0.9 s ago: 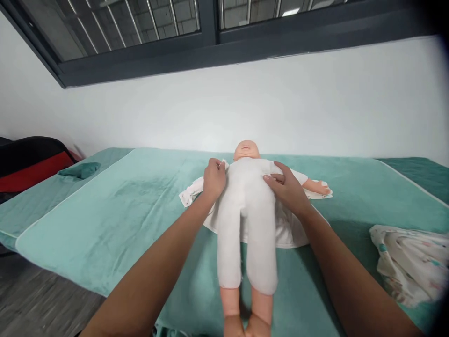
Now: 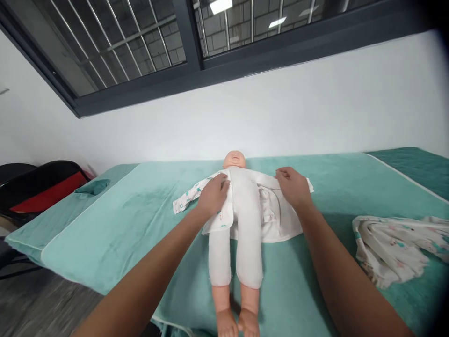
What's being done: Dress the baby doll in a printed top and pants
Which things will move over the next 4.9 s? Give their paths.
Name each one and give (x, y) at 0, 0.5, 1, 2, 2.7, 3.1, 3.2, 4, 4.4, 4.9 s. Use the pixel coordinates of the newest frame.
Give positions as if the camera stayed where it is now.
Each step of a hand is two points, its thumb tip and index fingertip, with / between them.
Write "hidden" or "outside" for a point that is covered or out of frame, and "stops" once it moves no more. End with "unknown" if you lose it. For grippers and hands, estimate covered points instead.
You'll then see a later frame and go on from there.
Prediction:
baby doll: (239, 201) (241, 204) (234, 204) (227, 194) (231, 201) (234, 205) stops
printed baby top: (267, 208) (272, 209) (260, 207) (261, 199) (235, 192) (230, 198) (227, 199) (225, 198) (228, 196) (232, 196)
left hand: (227, 181)/(228, 177) (261, 182)/(261, 177) (256, 169)/(262, 163) (260, 179)/(261, 169) (220, 165)/(222, 165) (190, 197)/(190, 186) (184, 193)/(188, 183) (175, 192)/(178, 189) (170, 195)/(173, 188) (177, 194)/(178, 191)
right hand: (278, 174)/(276, 173) (291, 171)/(292, 171) (293, 175)/(294, 176) (271, 165)/(276, 165) (251, 191)/(244, 194) (246, 185)/(243, 172) (232, 201)/(228, 183) (232, 202)/(230, 205) (245, 235)/(242, 233) (282, 188)/(292, 181)

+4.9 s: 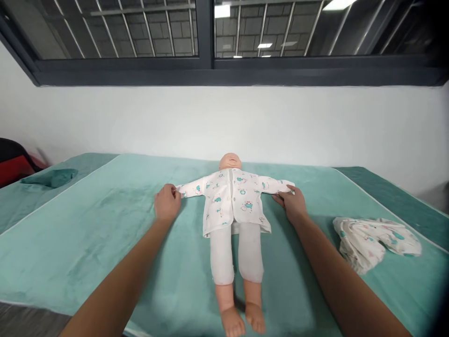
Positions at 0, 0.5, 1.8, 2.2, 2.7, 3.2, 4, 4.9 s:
baby doll: (234, 208) (234, 208) (234, 208) (234, 208) (234, 208) (234, 208) (243, 199) (248, 208)
printed baby top: (233, 198) (233, 197) (235, 200) (236, 199) (236, 199) (236, 202) (245, 191) (252, 201)
left hand: (174, 192)/(175, 189) (175, 193)/(176, 190) (182, 197)/(185, 195) (204, 237)/(206, 235) (206, 234)/(204, 245) (198, 227)/(201, 225) (220, 187)/(218, 180) (214, 211)/(212, 200)
right hand: (280, 192)/(288, 186) (289, 196)/(298, 188) (269, 232)/(276, 222) (264, 225)/(264, 221) (269, 234)/(265, 224) (293, 219)/(288, 215) (270, 187)/(264, 181) (341, 257)/(343, 236)

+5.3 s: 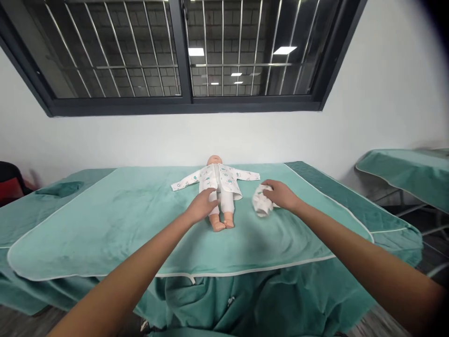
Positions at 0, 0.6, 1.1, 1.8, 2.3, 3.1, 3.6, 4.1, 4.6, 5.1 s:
printed baby pants: (263, 200) (226, 198) (223, 199) (224, 216) (204, 213) (226, 216) (219, 214) (220, 209) (217, 221) (218, 242)
left hand: (221, 201)/(219, 191) (206, 166)/(210, 173) (213, 176)/(219, 170) (219, 173)/(217, 158) (215, 178)/(216, 178) (200, 156)/(200, 166) (209, 162)/(211, 173) (215, 171)/(222, 173) (222, 196)/(225, 193) (232, 214)/(236, 216)
right hand: (265, 191)/(260, 188) (232, 181)/(224, 170) (206, 161)/(210, 161) (219, 158)/(219, 151) (217, 186)/(221, 178) (229, 177)/(231, 184) (221, 195)/(218, 197) (222, 191)/(218, 192) (225, 199)/(219, 196) (235, 216)/(238, 220)

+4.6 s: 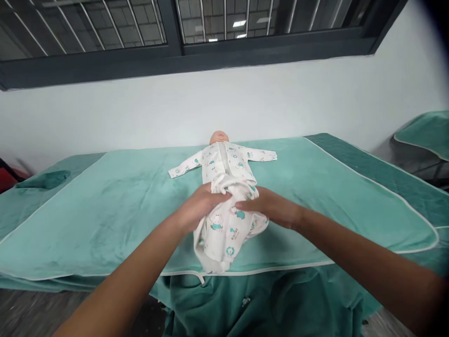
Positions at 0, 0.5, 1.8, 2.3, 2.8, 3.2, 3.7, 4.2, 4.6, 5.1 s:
printed baby pants: (226, 223) (228, 242) (223, 206) (221, 205) (218, 210) (216, 209) (219, 210) (225, 210) (220, 207) (233, 230)
left hand: (234, 192)/(237, 185) (247, 213)/(252, 214) (218, 175)/(218, 173) (221, 178)/(222, 178) (218, 167)/(217, 173) (219, 166)/(216, 174) (220, 178)/(221, 182) (222, 186)/(225, 191) (212, 180)/(218, 183) (218, 222)/(221, 219)
right hand: (238, 198)/(228, 191) (248, 211)/(252, 216) (230, 184)/(230, 171) (228, 174)/(229, 177) (215, 181)/(222, 186) (213, 185)/(216, 188) (216, 177)/(212, 179) (219, 185)/(216, 181) (215, 190)/(213, 190) (221, 208)/(224, 207)

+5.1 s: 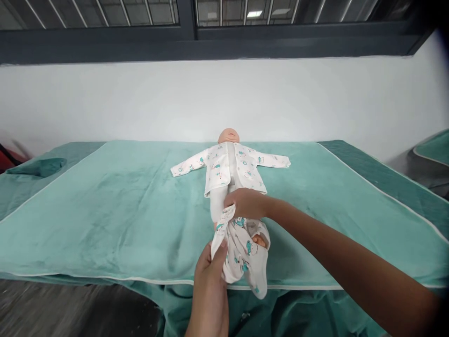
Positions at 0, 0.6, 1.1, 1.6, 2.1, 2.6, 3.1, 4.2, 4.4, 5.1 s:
printed baby pants: (242, 246) (234, 241) (230, 222) (227, 234) (227, 231) (224, 218) (229, 220) (226, 226) (226, 226) (226, 217)
left hand: (227, 238)/(228, 231) (211, 226)/(212, 228) (210, 200)/(209, 196) (202, 215)/(200, 208) (205, 224)/(207, 226) (203, 195)/(204, 199) (216, 222)/(210, 233) (210, 240)/(212, 234) (210, 229)/(213, 231) (205, 215)/(205, 223)
right hand: (228, 217)/(231, 216) (228, 209)/(231, 210) (228, 193)/(226, 196) (227, 228)/(226, 216) (228, 207)/(228, 209) (228, 198)/(229, 200) (223, 203)/(222, 200) (223, 211)/(223, 208) (231, 220)/(220, 204) (229, 202)/(229, 202)

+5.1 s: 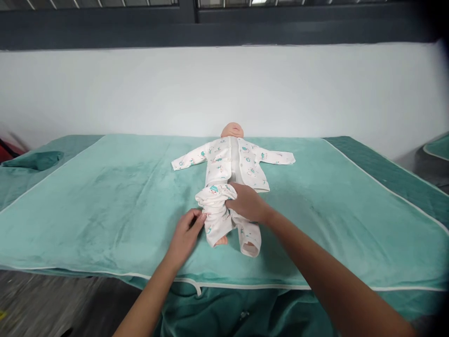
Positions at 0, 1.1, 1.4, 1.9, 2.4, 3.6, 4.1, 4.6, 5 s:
baby doll: (234, 172) (234, 172) (234, 172) (234, 172) (234, 172) (234, 172) (234, 172) (231, 137) (228, 136)
printed baby top: (235, 162) (254, 161) (261, 166) (207, 150) stops
printed baby pants: (226, 215) (229, 212) (229, 212) (229, 220) (230, 206) (231, 203) (229, 201) (236, 202) (238, 202)
left hand: (205, 213)/(204, 221) (195, 164)/(196, 168) (197, 176)/(196, 175) (214, 201)/(212, 204) (215, 174)/(213, 176) (217, 150)/(213, 156) (215, 166)/(216, 165) (216, 158)/(217, 161) (220, 158)/(216, 159)
right hand: (229, 200)/(230, 200) (271, 161)/(271, 168) (279, 183)/(279, 184) (251, 205)/(250, 202) (243, 183)/(247, 186) (247, 148)/(249, 154) (253, 165)/(251, 165) (250, 158)/(256, 160) (250, 155)/(253, 156)

